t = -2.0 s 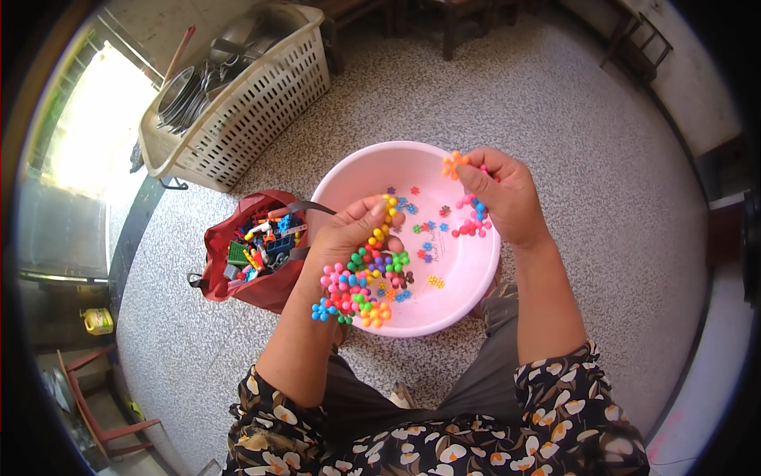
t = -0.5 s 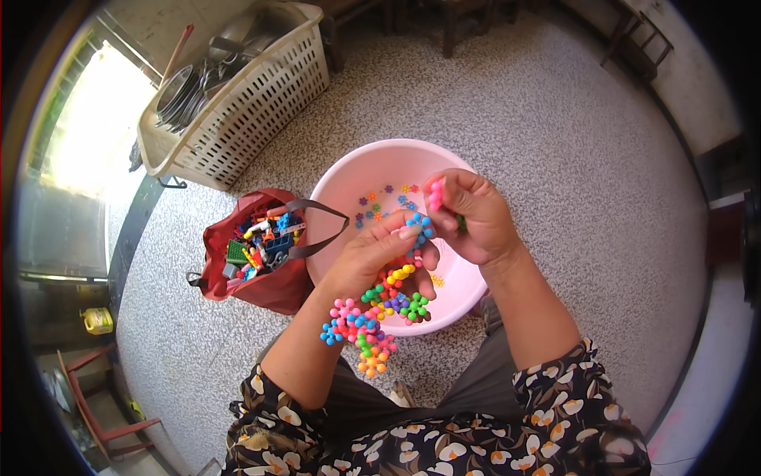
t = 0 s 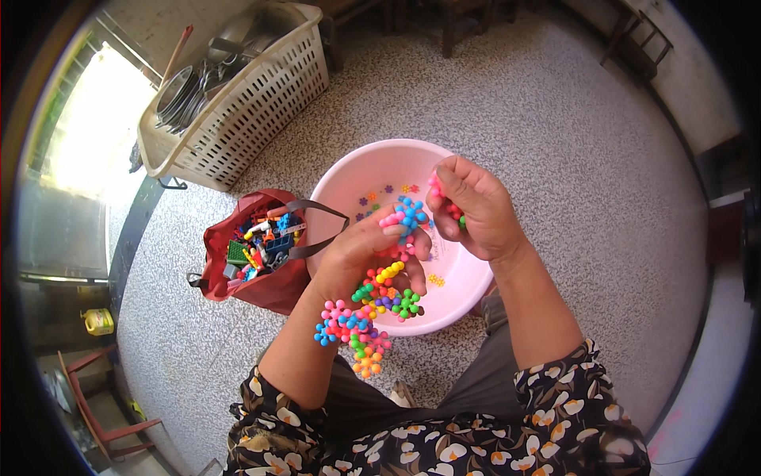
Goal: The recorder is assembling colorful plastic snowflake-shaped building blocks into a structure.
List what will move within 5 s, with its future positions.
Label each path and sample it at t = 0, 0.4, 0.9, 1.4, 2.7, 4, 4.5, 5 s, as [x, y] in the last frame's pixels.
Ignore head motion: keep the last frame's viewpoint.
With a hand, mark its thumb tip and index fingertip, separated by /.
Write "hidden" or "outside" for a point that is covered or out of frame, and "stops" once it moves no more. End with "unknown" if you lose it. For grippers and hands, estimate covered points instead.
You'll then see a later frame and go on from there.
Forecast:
multicolored snowflake block cluster: [371, 305] [375, 299] [386, 292] [387, 290] [374, 299] [372, 289] [375, 299] [368, 290]
small bunch of snowflake blocks: [447, 200] [448, 201] [450, 203] [450, 206] hidden [479, 175] [437, 207] hidden
light green snowflake block: [408, 303] [410, 289] [417, 280] [417, 278] [409, 295] [400, 275] [407, 284] [399, 271]
blue snowflake block: [326, 333] [334, 331] [350, 332] [351, 334] [331, 331] [337, 330] stops
left hand: [392, 223]/[420, 220] [405, 225]/[417, 214] [392, 207]/[410, 200] [384, 202]/[399, 207] [383, 202]/[413, 235] [379, 202]/[393, 216] [384, 199]/[407, 229] [357, 190]/[395, 208]
right hand: [446, 168]/[434, 184] [423, 192]/[416, 196] [414, 203]/[412, 202] [410, 205]/[408, 204] [419, 212]/[402, 210] [475, 152]/[465, 164] [415, 201]/[406, 197] [396, 226]/[388, 206]

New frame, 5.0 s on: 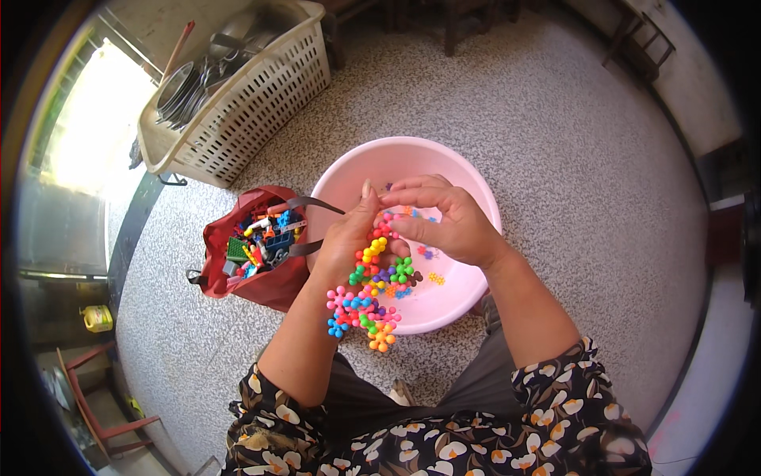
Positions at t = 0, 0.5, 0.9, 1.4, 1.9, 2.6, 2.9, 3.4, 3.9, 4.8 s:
multicolored snowflake block cluster: [371, 288] [376, 299] [375, 299] [374, 280] [373, 237] [378, 182] [367, 172] [363, 175] [349, 172] [362, 189]
red snowflake block: [384, 227] [406, 207] [409, 211] [399, 199] hidden hidden hidden hidden hidden hidden
light green snowflake block: [402, 269] [408, 280] [403, 276] [397, 253] hidden hidden hidden [428, 156] [432, 199] [348, 286]
blue snowflake block: [338, 326] [340, 330] [342, 330] [344, 323] [331, 258] [339, 170] [337, 163] [330, 159] [307, 148] [337, 156]
green snowflake block: hidden hidden hidden hidden [361, 282] [348, 198] [339, 185] [329, 190] [308, 184] [319, 184]
left hand: [361, 188]/[399, 206] [382, 195]/[405, 215] [393, 208]/[402, 220] [373, 194]/[392, 201] [343, 176]/[401, 185] [389, 199]/[365, 153] [390, 170]/[390, 166] [380, 173]/[386, 165] [352, 163]/[360, 150] [386, 203]/[390, 190]
right hand: [399, 224]/[392, 204] [417, 193]/[409, 194] [415, 197]/[408, 200] [416, 194]/[412, 178] [412, 216]/[410, 210] [416, 187]/[412, 189] [407, 174]/[402, 181] [438, 143]/[427, 149] [419, 162]/[411, 170] [406, 198]/[414, 208]

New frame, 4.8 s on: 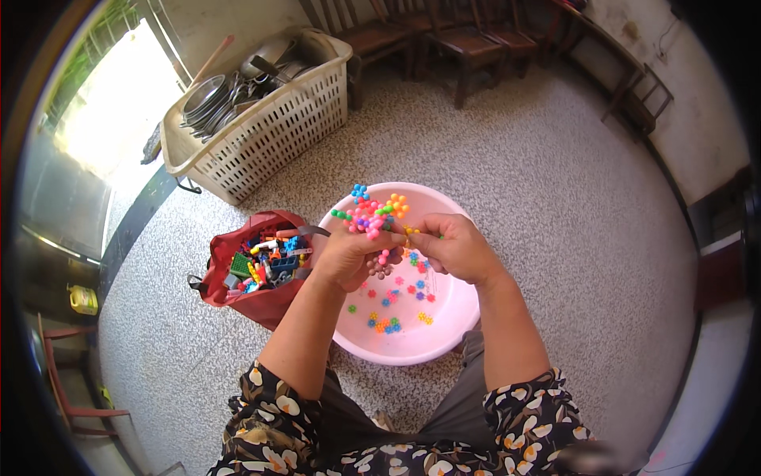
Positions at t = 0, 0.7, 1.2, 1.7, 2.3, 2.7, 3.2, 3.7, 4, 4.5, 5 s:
multicolored snowflake block cluster: [376, 224] [365, 221] [364, 226] [378, 222] [398, 222] [385, 226] [386, 225] [389, 223] [391, 223] [391, 225] [376, 224]
blue snowflake block: [359, 193] [339, 196] [348, 196] [357, 196] [386, 204] [373, 202] [369, 202] [378, 204] [388, 208] [392, 211] [360, 206]
green snowflake block: [341, 214] [334, 226] [335, 225] [350, 226] [382, 231] [363, 227] [358, 229] [368, 230] [376, 232] [372, 234] [347, 231]
left hand: [396, 237]/[399, 227] [388, 226]/[387, 216] [385, 232]/[379, 216] [396, 225]/[393, 217] [410, 241]/[407, 220] [403, 216]/[399, 222] [394, 213]/[402, 220] [402, 220]/[403, 223] [410, 226]/[407, 224] [406, 230]/[403, 226] [397, 231]/[398, 217]
right hand: [412, 236]/[417, 245] [402, 219]/[397, 215] [398, 226]/[393, 228] [428, 207]/[421, 211] [430, 209]/[422, 213] [415, 217]/[415, 217] [428, 209]/[421, 208] [421, 214]/[415, 212] [414, 220]/[408, 214] [423, 227]/[416, 223] [415, 235]/[409, 229]

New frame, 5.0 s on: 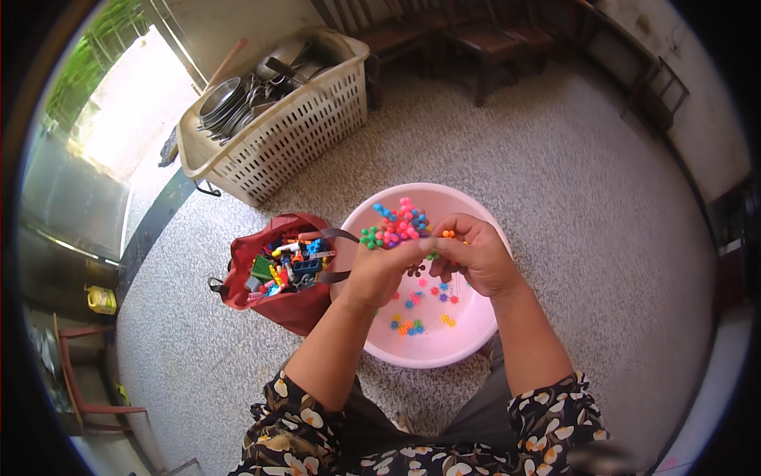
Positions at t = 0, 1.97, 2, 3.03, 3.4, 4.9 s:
multicolored snowflake block cluster: [400, 230] [407, 241] [408, 241] [419, 246] [413, 246] [424, 247]
blue snowflake block: [383, 212] [388, 208] [391, 209] [418, 216] [425, 217] [433, 223]
pink snowflake block: [407, 208] [418, 221] [420, 221] [439, 209] hidden hidden
green snowflake block: [370, 238] hidden hidden [394, 223] [396, 224] [414, 231]
left hand: [422, 237]/[422, 222] [366, 206]/[417, 217] [369, 207]/[418, 218] [403, 220]/[425, 226] [417, 231]/[422, 234] [432, 236]/[426, 238]
right hand: [440, 241]/[434, 234] [457, 212]/[445, 207] [456, 214]/[445, 208] [455, 206]/[445, 203] [433, 228]/[429, 221] [439, 222]/[439, 226]

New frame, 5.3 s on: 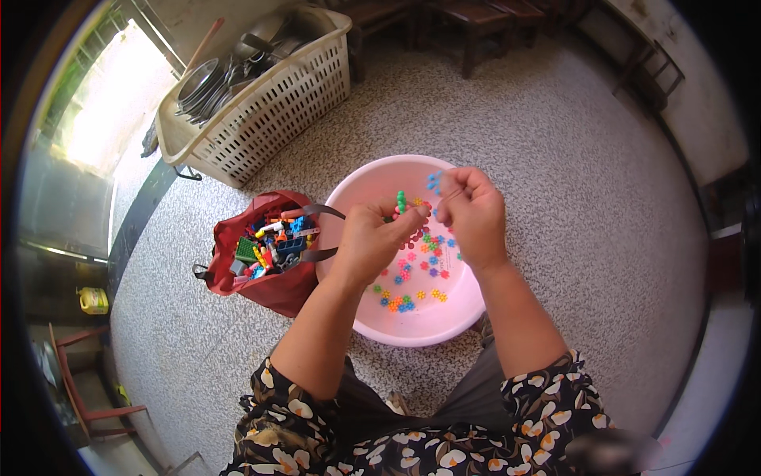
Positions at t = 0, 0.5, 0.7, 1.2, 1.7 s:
multicolored snowflake block cluster: [413, 223] [427, 238] [435, 261] [432, 253] [415, 223]
green snowflake block: [402, 201] [415, 211] [425, 232] [431, 217] hidden
left hand: [425, 211]/[417, 223] [428, 224]/[437, 229] [438, 245]/[450, 253] [430, 242]/[438, 246] [417, 221]/[429, 212]
right hand: [442, 179]/[442, 182] [447, 185]/[438, 175] [431, 224]/[420, 218] [439, 203]/[427, 210] [439, 195]/[431, 194]

